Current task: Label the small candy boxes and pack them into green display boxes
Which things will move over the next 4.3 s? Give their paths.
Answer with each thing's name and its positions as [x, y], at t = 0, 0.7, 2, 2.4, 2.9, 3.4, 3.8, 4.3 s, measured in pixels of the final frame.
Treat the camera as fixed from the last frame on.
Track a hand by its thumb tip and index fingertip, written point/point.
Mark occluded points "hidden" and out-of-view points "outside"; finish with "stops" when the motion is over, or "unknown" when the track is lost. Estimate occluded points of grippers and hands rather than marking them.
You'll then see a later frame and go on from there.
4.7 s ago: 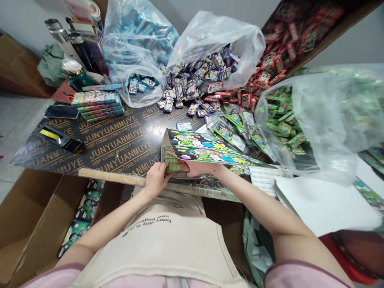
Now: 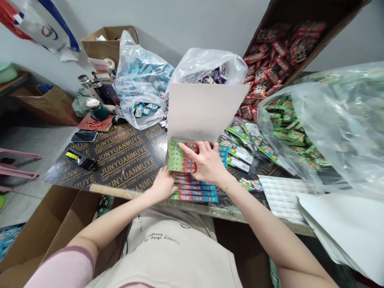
green display box: [195, 164] [195, 164] [173, 153] [170, 168] [171, 157] [173, 157] [174, 158] [172, 156]
stack of multicolored candy packs: [193, 158] [190, 164] [172, 148] hidden hidden hidden hidden hidden
right hand: [191, 168]/[180, 144] [185, 176]/[178, 150] [193, 146]/[192, 139] [214, 173]/[200, 179] [191, 177]/[196, 182] [194, 178]/[200, 183] [196, 175]/[202, 178] [189, 178]/[195, 186]

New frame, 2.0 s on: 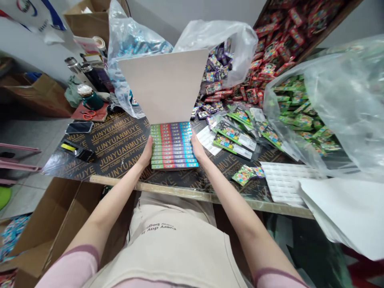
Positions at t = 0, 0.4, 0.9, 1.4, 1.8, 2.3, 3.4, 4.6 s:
green display box: [173, 140] [167, 155] [169, 147] [171, 147] [172, 148] [171, 144] [170, 156] [169, 153]
left hand: [147, 130]/[156, 128] [160, 153]/[164, 144] [160, 166]/[157, 146] [165, 166]/[160, 149] [166, 165]/[158, 144] [162, 166]/[149, 145] [158, 156]/[153, 147] [85, 155]/[80, 155]
right hand: [194, 132]/[192, 124] [217, 158]/[202, 166] [192, 164]/[197, 168] [195, 164]/[202, 169] [197, 161]/[204, 164] [190, 165]/[196, 172] [187, 155]/[189, 145] [75, 151]/[81, 150]

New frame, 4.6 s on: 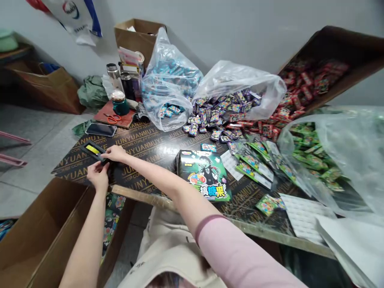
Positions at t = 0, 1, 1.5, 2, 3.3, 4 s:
green display box: [203, 174] [203, 174] [203, 174] [203, 174] [197, 189] [194, 183]
strip of clear tape: hidden [113, 163] [203, 187] [216, 230] [209, 229] hidden
left hand: [109, 162]/[102, 161] [109, 163]/[103, 161] [154, 174]/[161, 170] [182, 229]/[172, 205] [208, 241]/[211, 220] [206, 231]/[208, 212]
right hand: [101, 157]/[105, 157] [119, 162]/[115, 163] [254, 198]/[252, 186] [268, 241]/[264, 217] [206, 240]/[203, 242] [209, 239]/[214, 249]

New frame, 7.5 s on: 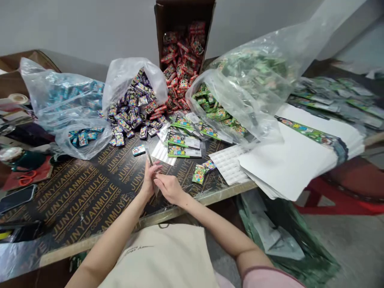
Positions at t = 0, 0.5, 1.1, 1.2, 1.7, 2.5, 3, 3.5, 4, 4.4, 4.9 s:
bunch of green printed label sleeves: [151, 166] [133, 199] [132, 210] [132, 210] [127, 206] [123, 203] [134, 179] [132, 196] [126, 207] stops
left hand: [156, 166]/[158, 160] [136, 199]/[145, 182] [132, 198]/[139, 191] [132, 198]/[139, 193] [128, 193]/[132, 195] [121, 191]/[129, 190] [125, 191]/[129, 186] [129, 191]/[132, 183] [120, 192]/[121, 188] [120, 191]/[123, 189] [123, 199]/[125, 196]
right hand: [158, 176]/[154, 174] [135, 193]/[141, 186] [126, 185]/[125, 178] [126, 186]/[124, 176] [126, 185]/[130, 175] [123, 188]/[125, 179] [133, 194]/[136, 188] [135, 169]/[132, 171] [132, 184]/[131, 181] [129, 185]/[131, 183] [134, 189]/[133, 187]

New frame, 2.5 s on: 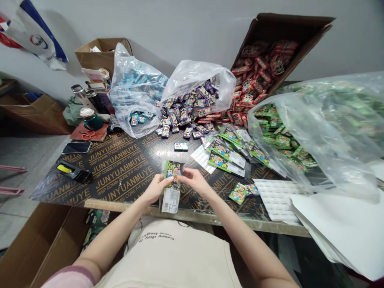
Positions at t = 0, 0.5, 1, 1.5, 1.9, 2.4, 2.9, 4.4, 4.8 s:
bunch of green printed label sleeves: [172, 187] [182, 170] [179, 185] [177, 193] [178, 191] [180, 192] [154, 176] [139, 185] [143, 186]
small blue candy box: [181, 147] [181, 147] [181, 147] [181, 147] [181, 147] [181, 147] [180, 147] [182, 189] [180, 191]
left hand: [175, 177]/[176, 178] [175, 177]/[174, 175] [179, 179]/[179, 173] [176, 177]/[177, 174] [175, 176]/[177, 176] [178, 184]/[179, 182] [137, 170]/[135, 170] [157, 190]/[161, 172] [160, 191]/[163, 178]
right hand: [177, 174]/[175, 167] [179, 183]/[179, 179] [191, 162]/[183, 163] [186, 174]/[184, 171] [185, 175]/[184, 173] [189, 180]/[186, 178] [179, 151]/[179, 139] [175, 195]/[176, 176] [186, 196]/[174, 187]

